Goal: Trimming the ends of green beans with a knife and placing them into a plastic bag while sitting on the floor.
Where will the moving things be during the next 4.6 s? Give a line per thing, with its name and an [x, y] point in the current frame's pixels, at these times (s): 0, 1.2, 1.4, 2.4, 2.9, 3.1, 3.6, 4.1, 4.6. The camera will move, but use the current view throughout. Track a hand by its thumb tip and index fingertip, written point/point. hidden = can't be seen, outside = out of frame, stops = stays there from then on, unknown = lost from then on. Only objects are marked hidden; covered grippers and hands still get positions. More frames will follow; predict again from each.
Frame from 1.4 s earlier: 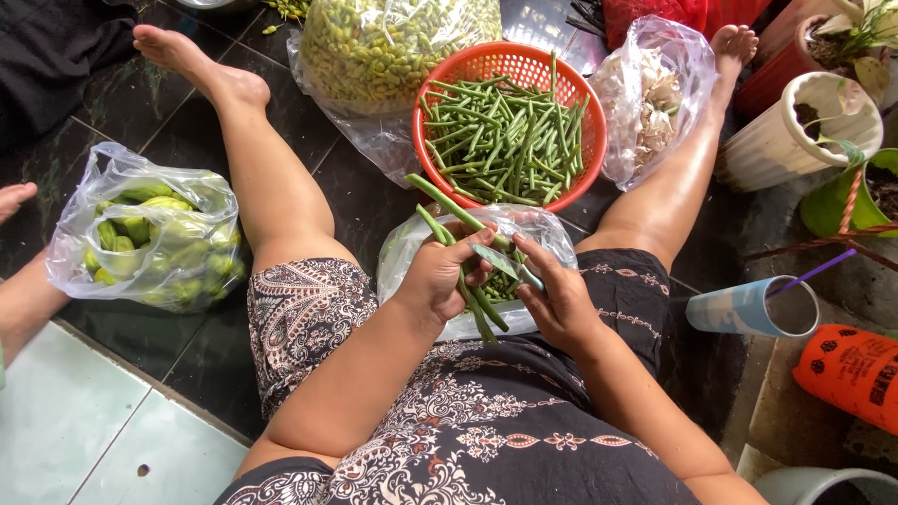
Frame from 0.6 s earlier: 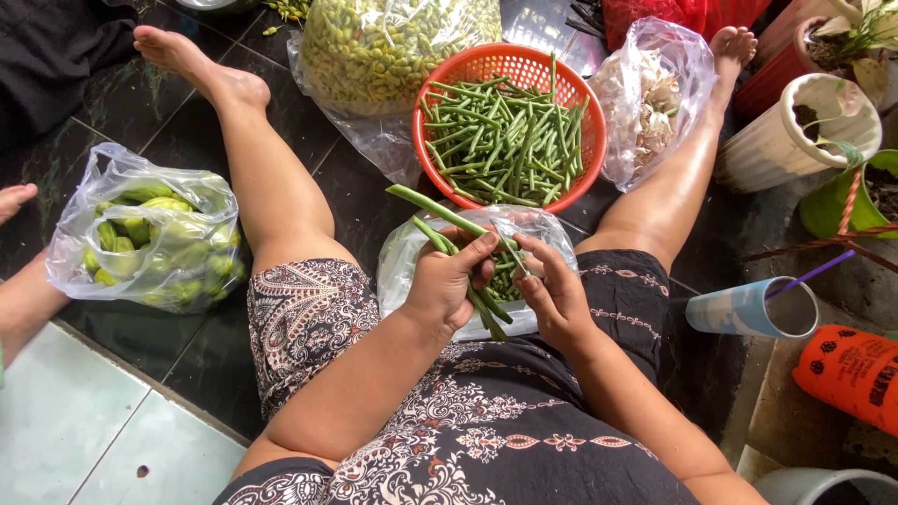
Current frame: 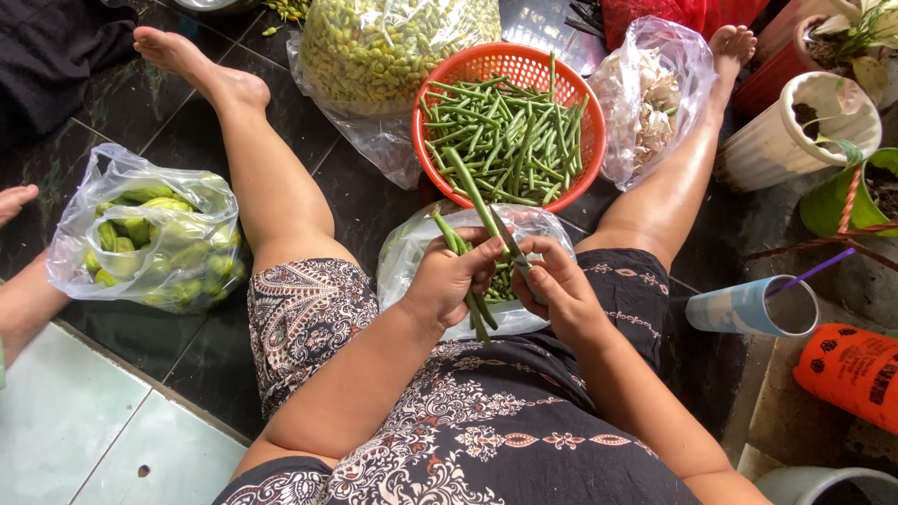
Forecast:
small kitchen knife: [514, 250] [518, 247] [517, 247] [550, 237] [533, 249] [530, 240] [540, 210] [517, 227] [520, 222]
handful of green beans: [466, 255] [464, 250] [463, 251] [478, 208] [469, 181] [459, 201] [464, 224] [463, 234] [462, 233]
left hand: [502, 240]/[499, 242] [501, 225]/[494, 228] [504, 226]/[495, 230] [523, 165]/[519, 184] [482, 151]/[490, 135] [475, 174]/[487, 155] [491, 209]/[493, 206] [485, 196]/[479, 199] [491, 203]/[482, 205]
right hand: [535, 270]/[517, 249] [533, 271]/[524, 227] [534, 266]/[524, 219] [564, 252]/[552, 227] [538, 272]/[536, 255] [515, 264]/[530, 230] [515, 230]/[531, 199] [529, 241]/[519, 202] [534, 238]/[522, 208]

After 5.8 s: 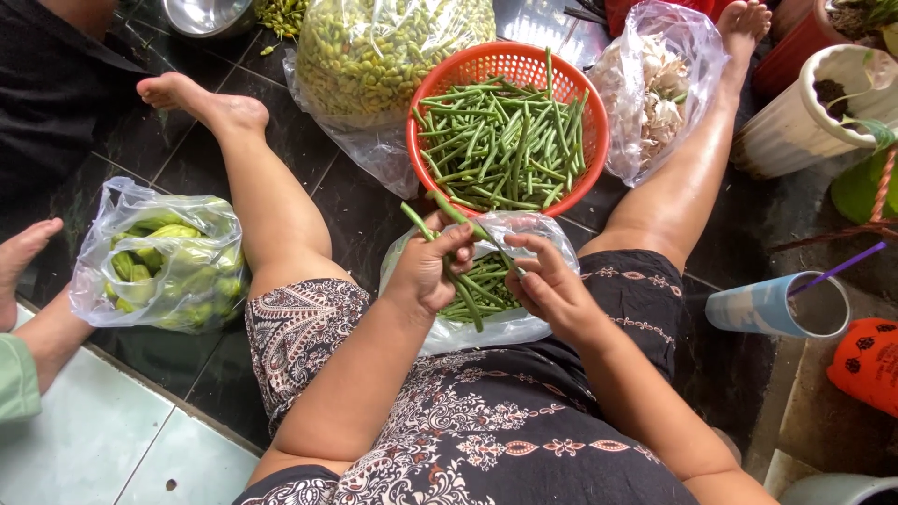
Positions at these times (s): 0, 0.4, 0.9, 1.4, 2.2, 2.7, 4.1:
small kitchen knife: [508, 260] [506, 246] [507, 241] [524, 240] [537, 237] [552, 231] [493, 254]
handful of green beans: [449, 255] [455, 257] [454, 255] [458, 271] [454, 300] [446, 270] [436, 249]
left hand: [469, 226]/[469, 212] [479, 225]/[462, 222] [487, 234]/[471, 224] [471, 259]/[499, 218] [446, 323]/[503, 302] [455, 254]/[468, 229] [472, 239]/[468, 234]
right hand: [529, 274]/[509, 237] [524, 265]/[502, 226] [530, 263]/[511, 240] [543, 257]/[522, 239] [529, 265]/[513, 231] [516, 255]/[515, 242] [514, 277]/[495, 248]

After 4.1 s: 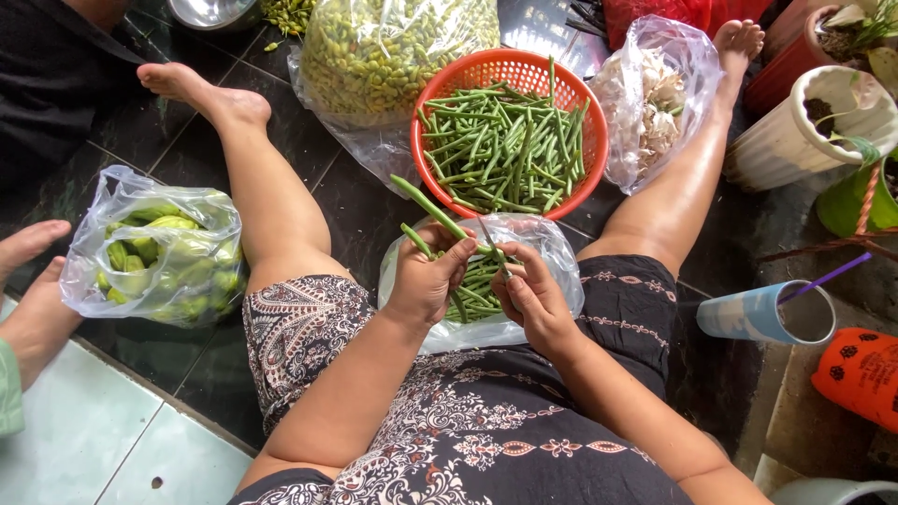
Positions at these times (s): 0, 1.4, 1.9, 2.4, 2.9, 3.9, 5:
small kitchen knife: [497, 252] [527, 268] [545, 223] [532, 218] [507, 245] [531, 238] [507, 253]
handful of green beans: [441, 247] [464, 181] [460, 220] [458, 236] [455, 242] [470, 252] [448, 265]
left hand: [477, 238]/[472, 233] [465, 120]/[479, 136] [446, 168]/[476, 183] [495, 220]/[488, 215] [485, 213]/[479, 210] [501, 277]/[507, 241] [469, 238]/[470, 238]
right hand: [517, 276]/[499, 248] [544, 274]/[523, 249] [518, 246]/[526, 212] [521, 247]/[523, 216] [522, 262]/[511, 224] [545, 252]/[530, 228] [516, 274]/[505, 234]

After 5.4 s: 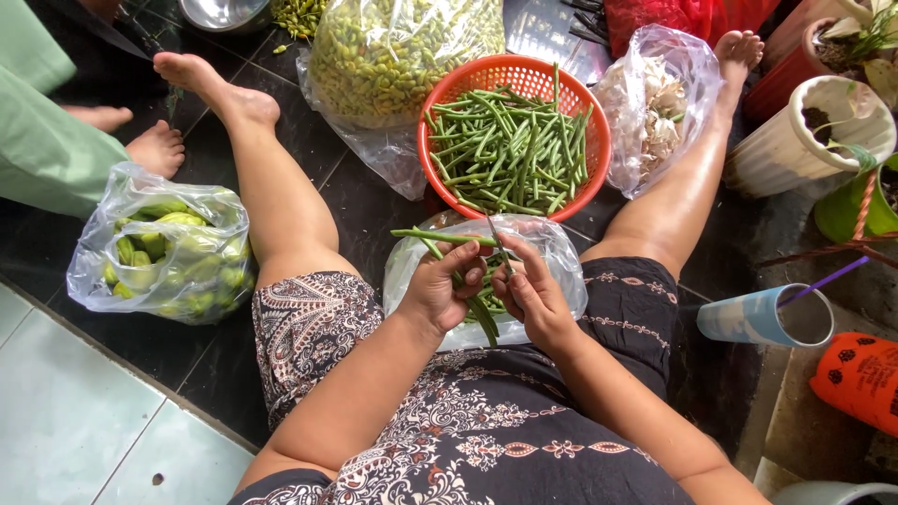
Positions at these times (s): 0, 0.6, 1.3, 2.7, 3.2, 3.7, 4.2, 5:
small kitchen knife: [502, 252] [502, 250] [497, 257] [542, 219] [555, 209] [531, 236] [534, 233] [544, 241]
handful of green beans: [455, 264] [458, 264] [461, 268] [480, 209] [478, 208] [478, 227] [478, 230] [449, 255]
left hand: [476, 241]/[477, 244] [481, 247]/[482, 249] [490, 268]/[489, 267] [484, 159]/[499, 182] [516, 213]/[510, 210] [509, 203]/[498, 209] [513, 208]/[498, 215] [471, 264]/[476, 250]
right hand: [518, 274]/[502, 234] [519, 274]/[505, 243] [522, 274]/[506, 259] [522, 249]/[533, 210] [542, 228]/[538, 202] [541, 255]/[535, 214] [545, 252]/[538, 218] [562, 253]/[537, 219]

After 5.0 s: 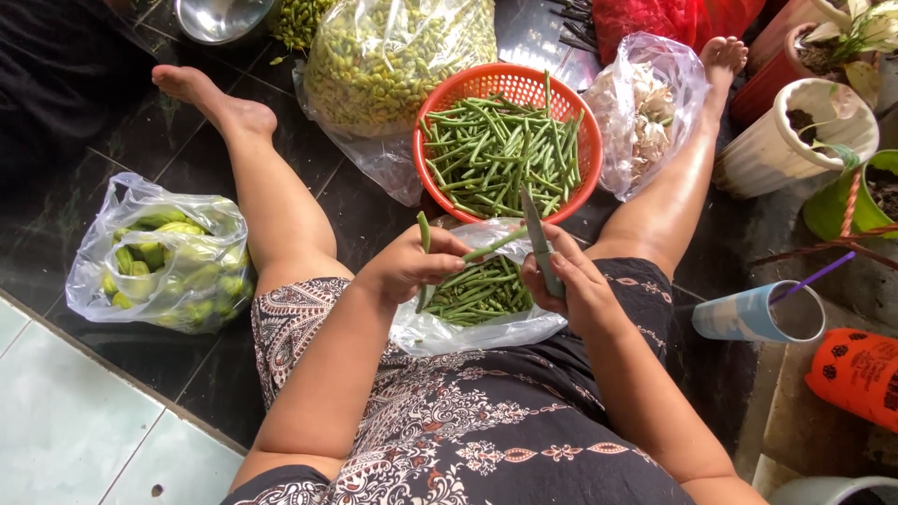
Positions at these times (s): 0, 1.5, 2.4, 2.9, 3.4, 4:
small kitchen knife: [539, 243] [500, 244] [533, 229] [550, 253] [522, 242] [531, 232]
handful of green beans: [446, 258] [446, 248] [461, 268] [477, 162] [454, 199] [457, 198]
left hand: [467, 267]/[472, 253] [473, 226]/[472, 233] [492, 252]/[502, 244] [500, 100]/[474, 119] [451, 139]/[462, 154] [480, 203]/[481, 201]
right hand: [557, 254]/[531, 221] [519, 269]/[503, 239] [550, 247]/[535, 227] [567, 268]/[551, 237] [505, 264]/[524, 206] [545, 248]/[533, 206]

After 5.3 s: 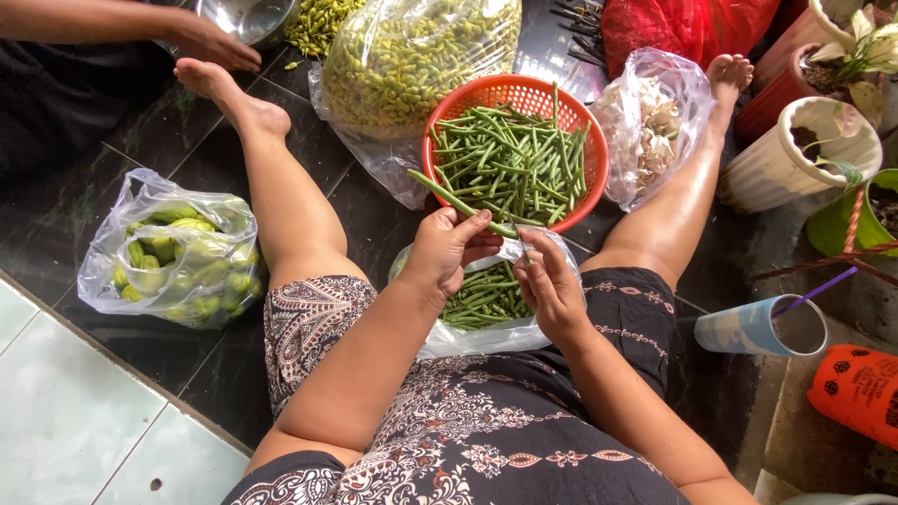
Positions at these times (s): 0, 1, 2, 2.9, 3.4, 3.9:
small kitchen knife: [522, 241] [517, 246] [562, 241] [526, 246] [518, 245] [519, 244]
handful of green beans: [463, 208] [465, 205] [483, 246] [456, 213] stops
left hand: [490, 209]/[484, 218] [497, 217]/[492, 214] [453, 277]/[480, 245] [470, 220]/[480, 213] stops
right hand: [538, 263]/[523, 229] [533, 259]/[518, 243] [556, 256]/[549, 224] [539, 261]/[529, 221] [534, 263]/[521, 224] [534, 261]/[521, 227]

